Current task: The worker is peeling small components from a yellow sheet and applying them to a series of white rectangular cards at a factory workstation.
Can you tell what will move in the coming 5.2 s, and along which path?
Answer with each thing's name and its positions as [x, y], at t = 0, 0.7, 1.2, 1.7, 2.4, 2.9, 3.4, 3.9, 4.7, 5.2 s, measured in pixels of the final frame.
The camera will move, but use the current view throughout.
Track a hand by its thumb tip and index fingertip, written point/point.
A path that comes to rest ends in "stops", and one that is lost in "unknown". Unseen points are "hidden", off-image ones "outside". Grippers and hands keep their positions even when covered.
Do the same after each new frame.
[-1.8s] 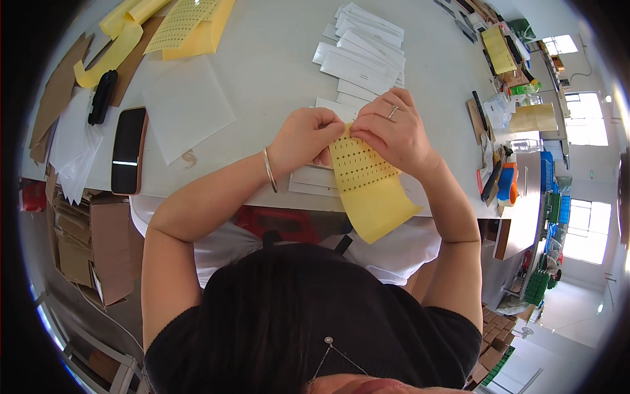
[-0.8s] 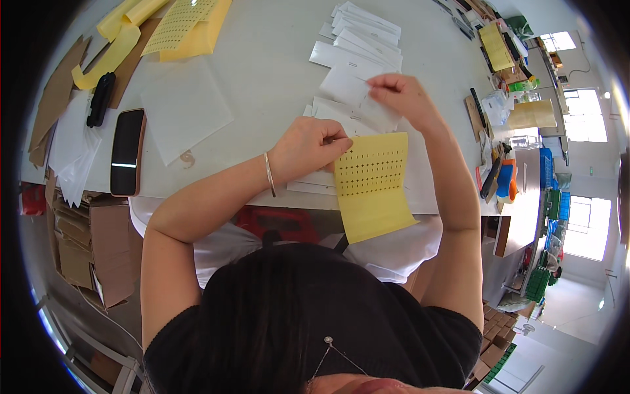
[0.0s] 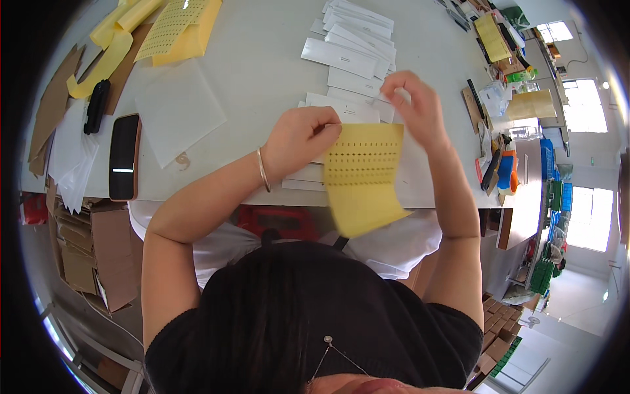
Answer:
yellow sticker sheet: [363, 177] [355, 193] [353, 194] [354, 210] [366, 173] [368, 173] [371, 173] [369, 175] [367, 159] [365, 179]
white rectangular card: [354, 84] [354, 84] [354, 84] [347, 112] [350, 97] stops
left hand: [337, 130]/[334, 135] [340, 141]/[340, 133] [340, 142]/[337, 134] [342, 165]/[341, 158] [335, 108]/[334, 123] [348, 111]/[340, 127] [356, 118]/[348, 132] [352, 117]/[346, 130] [340, 98]/[338, 117] [352, 121]/[341, 131]
right hand: [385, 97]/[381, 95] [379, 80]/[376, 81] [368, 93]/[370, 83] [352, 125]/[350, 98] [351, 118]/[352, 112] [346, 58]/[348, 58] [342, 65]/[337, 45] [362, 104]/[355, 101] [357, 63]/[359, 61] [350, 64]/[351, 50]

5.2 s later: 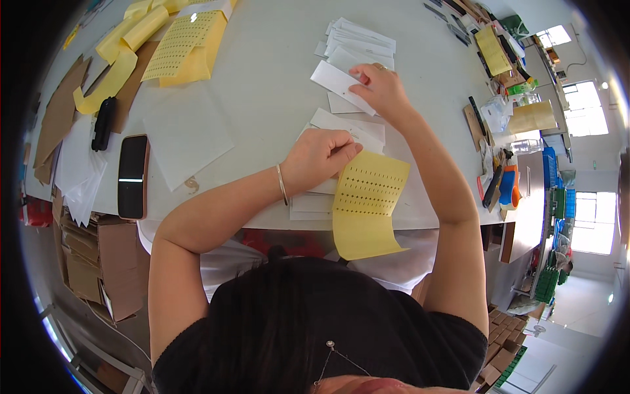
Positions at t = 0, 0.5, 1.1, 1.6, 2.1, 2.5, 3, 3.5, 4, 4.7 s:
yellow sticker sheet: [368, 204] [372, 175] [372, 154] [375, 191] [347, 212] [346, 176] [346, 183] [346, 179] [347, 178] [347, 183]
left hand: [356, 148]/[345, 157] [342, 125]/[338, 134] [352, 136]/[353, 104] [355, 147]/[355, 140] [364, 150]/[351, 149] [360, 133]/[354, 129] [356, 133]/[352, 130] [355, 128]/[343, 130] stops
right hand: [354, 87]/[355, 73] [402, 107]/[389, 106] [399, 142]/[402, 117] [410, 153]/[415, 142] [376, 145]/[372, 148] [369, 109]/[373, 88] [381, 101]/[380, 90] [375, 136]/[377, 129] [377, 131]/[378, 126] [371, 102]/[372, 82]

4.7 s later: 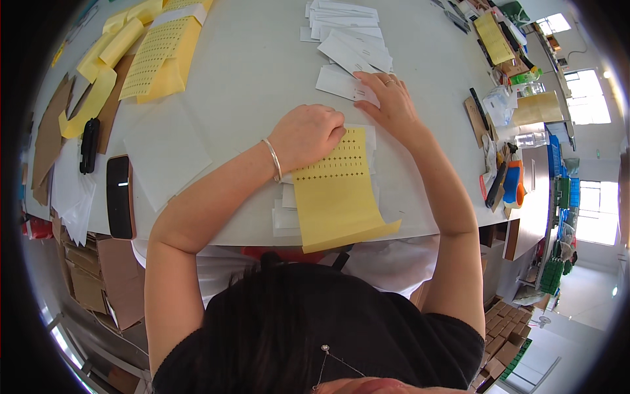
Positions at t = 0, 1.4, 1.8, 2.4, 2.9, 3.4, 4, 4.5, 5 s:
yellow sticker sheet: [336, 191] [339, 180] [339, 183] [340, 177] [339, 178] [339, 178] [342, 178] [340, 174] [341, 182]
white rectangular card: [348, 86] [371, 137] hidden hidden hidden hidden hidden hidden hidden
white rectangular card: [349, 58] [350, 56] [356, 117] [358, 115] [358, 115] hidden hidden hidden hidden
white rectangular card: [364, 50] [364, 50] [364, 50] [364, 50] [349, 48] [340, 109] [340, 109] [340, 109] hidden
white rectangular card: hidden [344, 75] [344, 75] [344, 75] [344, 75] [344, 75] [344, 75] [359, 81] [344, 109]
left hand: [340, 131]/[331, 132] [337, 124]/[329, 126] [339, 126]/[329, 127] [336, 119]/[323, 126] [339, 122]/[324, 126] [335, 122]/[328, 124] [337, 121]/[326, 126] stops
right hand: [360, 99]/[360, 77] [359, 76]/[366, 56] [361, 115]/[359, 104] [373, 63]/[373, 64] [366, 70]/[370, 45] [354, 122]/[353, 115] [366, 72]/[367, 70] [375, 97]/[379, 85] [365, 118]/[361, 113]

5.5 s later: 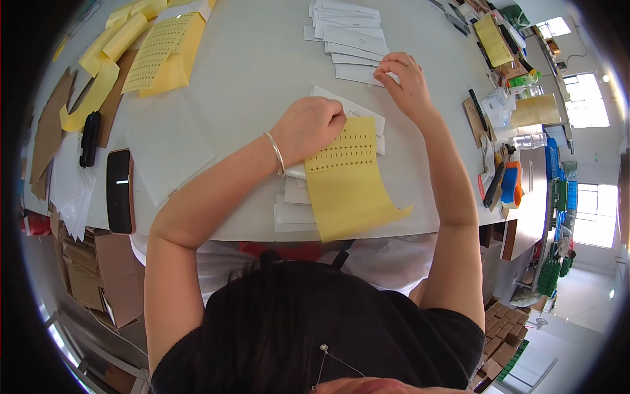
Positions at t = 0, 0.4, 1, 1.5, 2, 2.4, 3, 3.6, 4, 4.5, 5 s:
yellow sticker sheet: [348, 180] [348, 181] [350, 189] [358, 173] [351, 182] [356, 172] [359, 178] [361, 177] [360, 172] [366, 177] [364, 180]
white rectangular card: [364, 75] [364, 76] [348, 100] [348, 100] [348, 100] [348, 100] [348, 100] [348, 100] hidden hidden hidden
white rectangular card: [355, 39] [355, 39] [355, 39] [355, 39] [354, 46] [354, 61] [364, 56] [358, 55] [346, 98] [350, 94] [350, 94]
left hand: [341, 118]/[333, 121] [349, 123]/[338, 126] [346, 128]/[336, 131] [339, 108]/[334, 115] [342, 122]/[336, 127] [343, 121]/[335, 124] [340, 113]/[336, 122] [351, 123]/[340, 128] [343, 123]/[338, 128] [341, 111]/[340, 122] [350, 123]/[345, 131]
right hand: [377, 79]/[378, 77] [378, 89]/[381, 78] [373, 117]/[369, 110] [369, 88]/[368, 88] [363, 48]/[362, 34] [361, 81]/[367, 60] [362, 108]/[360, 108] [370, 60]/[369, 44] [361, 108]/[360, 94] [366, 103]/[368, 104] [368, 60]/[368, 46]

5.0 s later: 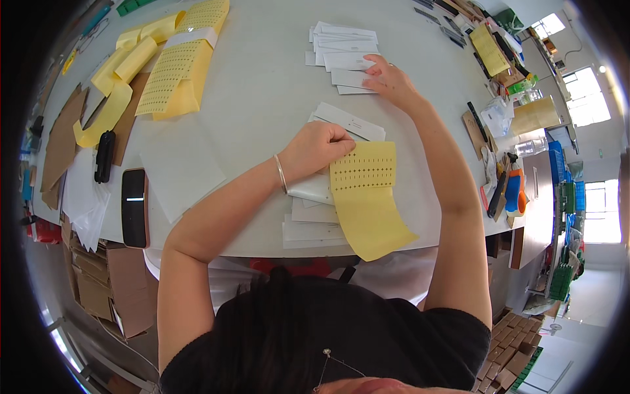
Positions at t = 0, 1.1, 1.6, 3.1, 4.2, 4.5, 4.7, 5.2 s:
yellow sticker sheet: [367, 198] [370, 195] [372, 200] [375, 198] [380, 191] [380, 194] [381, 191] [375, 185]
white rectangular card: [357, 79] [350, 122] [350, 122] hidden hidden hidden hidden hidden
white rectangular card: hidden [364, 88] [365, 88] [352, 119] hidden hidden hidden hidden
white rectangular card: hidden [352, 76] [352, 76] [362, 94] [353, 118] [353, 118] hidden hidden
white rectangular card: hidden hidden hidden [357, 78] [357, 78] [359, 82] [357, 109] [349, 103]
left hand: [352, 145]/[347, 152] [346, 139]/[344, 150] [353, 145]/[348, 156] [352, 146]/[348, 157] [349, 143]/[348, 155] [354, 143]/[346, 156] [355, 140]/[344, 154] [344, 122]/[339, 141]
right hand: [368, 81]/[367, 68] [382, 92]/[382, 90] [377, 102]/[375, 80] [372, 109]/[375, 90] [369, 75]/[371, 74] [376, 93]/[376, 87] [380, 113]/[377, 109] [355, 134]/[358, 131]

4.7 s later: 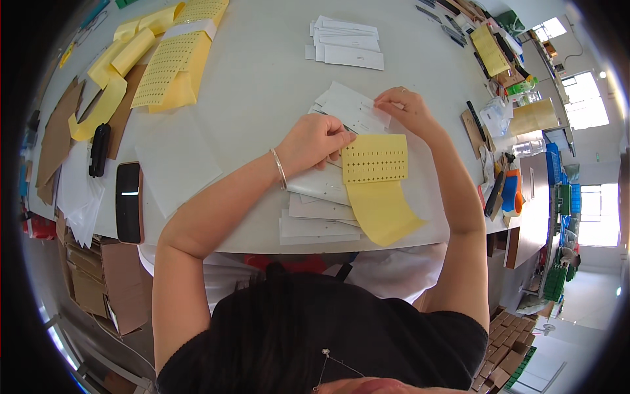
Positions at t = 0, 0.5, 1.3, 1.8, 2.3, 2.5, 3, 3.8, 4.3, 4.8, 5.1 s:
yellow sticker sheet: [379, 188] [374, 182] [376, 178] [374, 180] [372, 175] [376, 175] [372, 178] [366, 172] [354, 140] [349, 121] [349, 127]
white rectangular card: [354, 57] [354, 57] [346, 59] [353, 104] [340, 92] [340, 92] [340, 92] hidden hidden hidden hidden
white rectangular card: hidden hidden hidden [345, 60] [345, 60] [345, 60] [345, 60] [356, 100] [339, 85] hidden hidden
left hand: [355, 136]/[343, 150] [343, 118]/[337, 137] [346, 120]/[337, 140] [347, 122]/[337, 141] [336, 103]/[333, 126] [334, 103]/[331, 126] [342, 116]/[330, 138] [341, 112]/[330, 129] [320, 85]/[311, 103] [332, 106]/[330, 73] [328, 105]/[331, 85]
right hand: [379, 110]/[376, 105] [354, 130]/[358, 127] [361, 67]/[359, 47] [364, 96]/[361, 94] [346, 121]/[347, 114] [345, 116]/[348, 114] [354, 60]/[353, 56] [374, 96]/[369, 94] [382, 114]/[389, 86] [379, 108]/[379, 86] [380, 111]/[379, 95]

